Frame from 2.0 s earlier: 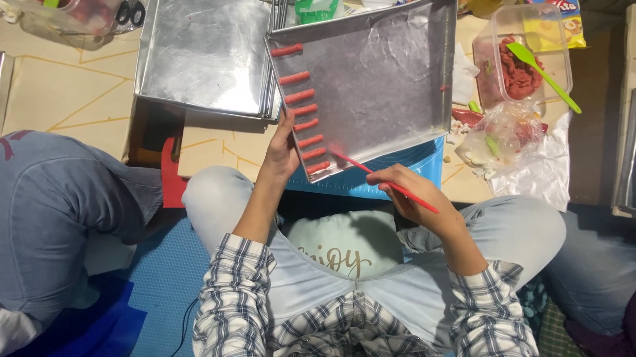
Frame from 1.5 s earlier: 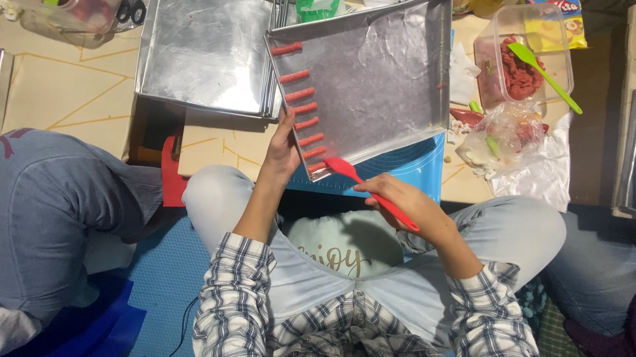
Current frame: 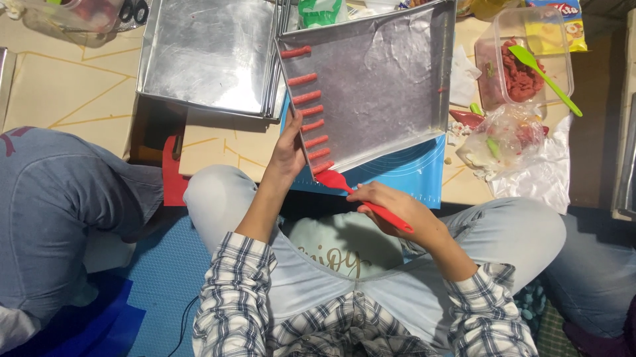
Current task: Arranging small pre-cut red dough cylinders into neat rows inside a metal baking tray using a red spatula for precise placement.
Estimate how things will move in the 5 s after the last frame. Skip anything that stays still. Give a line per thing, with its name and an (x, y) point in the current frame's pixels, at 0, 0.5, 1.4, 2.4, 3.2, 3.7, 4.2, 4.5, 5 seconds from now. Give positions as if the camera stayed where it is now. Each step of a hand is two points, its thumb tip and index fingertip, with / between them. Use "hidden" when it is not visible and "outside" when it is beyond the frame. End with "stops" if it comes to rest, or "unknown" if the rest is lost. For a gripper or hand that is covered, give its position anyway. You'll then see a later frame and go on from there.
metal baking tray with red dough strips: (368, 84) (364, 83) (365, 83) (367, 84) (306, 60) (324, 68) (333, 72) (348, 103) (351, 99)
red silicone spatula: (363, 200) (360, 201) (359, 203) (375, 198) (427, 153) (408, 173) stops
clear piping bag of red dough: (494, 130) (494, 130) (494, 130) (494, 130) (494, 130) (494, 130) (503, 142) (500, 137) (580, 100)
left hand: (295, 115)/(301, 95) (293, 115)/(299, 95) (294, 114)/(300, 95) (292, 113)/(300, 95) (230, 88)/(253, 84) (245, 100)/(263, 93) (252, 101)/(271, 92) (279, 104)/(291, 98) (281, 107)/(292, 97)
right hand: (361, 209)/(351, 198) (360, 209)/(347, 197) (361, 211)/(349, 199) (383, 204)/(367, 193) (402, 165)/(405, 155) (463, 139)/(459, 128) (490, 149)/(495, 133) (495, 138)/(499, 135) (563, 110)/(565, 99)

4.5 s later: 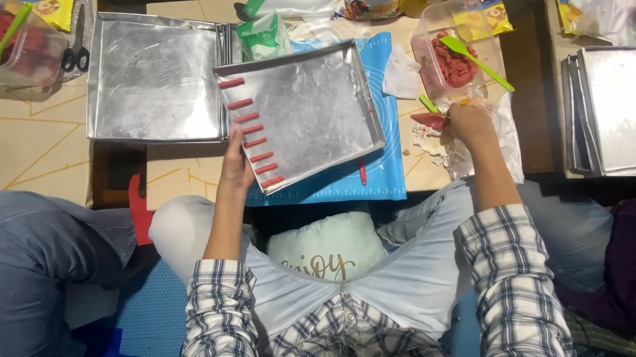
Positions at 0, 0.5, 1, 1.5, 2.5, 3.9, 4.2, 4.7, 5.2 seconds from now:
metal baking tray with red dough strips: (302, 114) (305, 111) (309, 106) (336, 130) (329, 75) (347, 91) stops
clear piping bag of red dough: (447, 123) (493, 79) (468, 114) (420, 130) (430, 136) (329, 143) (327, 143) (333, 144) (332, 144)
left hand: (235, 126)/(247, 118) (238, 128)/(249, 117) (228, 128)/(246, 119) (232, 131)/(255, 124) (276, 158)/(279, 135) (283, 154)/(279, 127) stops
right hand: (450, 124)/(453, 121) (496, 89)/(495, 79) (467, 105)/(477, 99) (416, 120)/(417, 111) (445, 117)/(437, 106) (327, 168)/(338, 154) (324, 168)/(337, 156) (326, 167)/(338, 157) (330, 166)/(339, 155)

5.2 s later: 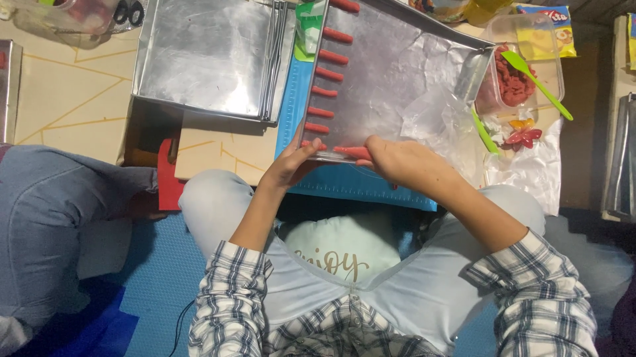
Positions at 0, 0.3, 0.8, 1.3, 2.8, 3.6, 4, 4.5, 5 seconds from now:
metal baking tray with red dough strips: (395, 87) (393, 87) (391, 85) (389, 84) stops
clear piping bag of red dough: (402, 144) (402, 144) (402, 143) (403, 143) (409, 141) (411, 141) (411, 141) (412, 141) (424, 139)
right hand: (365, 162)/(375, 153) (367, 162)/(376, 153) (370, 160)/(378, 152) (371, 158)/(379, 152) (372, 158)/(384, 153) (374, 157)/(384, 153) (377, 156)/(386, 152) (377, 156)/(386, 151) (382, 157)/(396, 149)

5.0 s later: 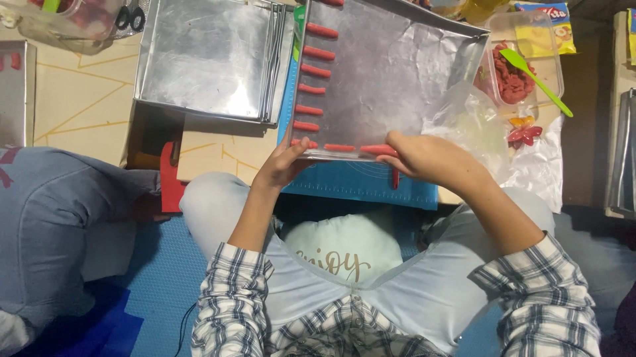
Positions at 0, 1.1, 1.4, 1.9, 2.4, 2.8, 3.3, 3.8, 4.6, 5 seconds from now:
metal baking tray with red dough strips: (386, 81) (411, 104) (410, 104) (409, 103) (408, 102) (407, 101) (405, 100) stops
left hand: (310, 137)/(309, 109) (323, 148)/(326, 117) (320, 148)/(325, 118) (319, 149)/(322, 119) (319, 146)/(322, 115) (316, 147)/(320, 118) (314, 147)/(316, 120) stops

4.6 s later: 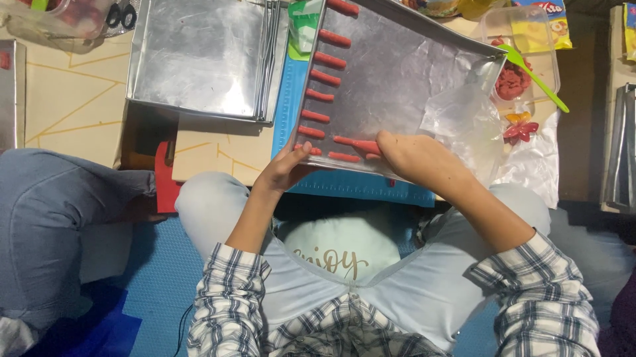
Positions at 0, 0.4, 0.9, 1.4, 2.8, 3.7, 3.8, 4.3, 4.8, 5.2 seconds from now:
metal baking tray with red dough strips: (397, 95) (397, 95) (396, 95) (396, 94) (394, 94) (405, 103) (410, 108) stops
clear piping bag of red dough: (414, 141) (415, 140) (417, 141) (419, 140) (423, 140) (435, 131) (432, 134) (423, 140) stops
left hand: (309, 143)/(313, 115) (307, 143)/(311, 117) (306, 142)/(311, 115) (308, 138)/(314, 114) (308, 141)/(310, 115) (313, 148)/(319, 121) (316, 151)/(322, 125) (321, 152)/(329, 126) stops
right hand: (382, 155)/(383, 144) (382, 155)/(382, 145) (380, 154)/(383, 145) (383, 155)/(386, 145) (385, 156)/(389, 148) (389, 145)/(400, 137) (385, 149)/(397, 140) (378, 151)/(392, 146) stops

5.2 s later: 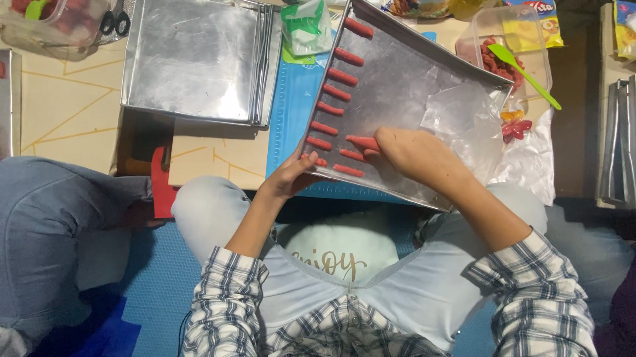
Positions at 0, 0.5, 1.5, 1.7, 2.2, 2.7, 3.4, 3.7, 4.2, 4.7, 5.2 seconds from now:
metal baking tray with red dough strips: (406, 109) (405, 108) (401, 106) (401, 105) (400, 104) (400, 104) (399, 102) (398, 102) stops
clear piping bag of red dough: (415, 139) (416, 138) (418, 138) (419, 137) (420, 137) (421, 137) (424, 137) (425, 137) (427, 137) (428, 137) (434, 136)
right hand: (374, 150)/(383, 146) (374, 148)/(383, 146) (376, 146)/(385, 144) (377, 145)/(386, 144) (378, 145)/(386, 145) (378, 148)/(387, 146) (380, 148)/(387, 145) (384, 148)/(386, 145) (388, 148)/(384, 139) stops

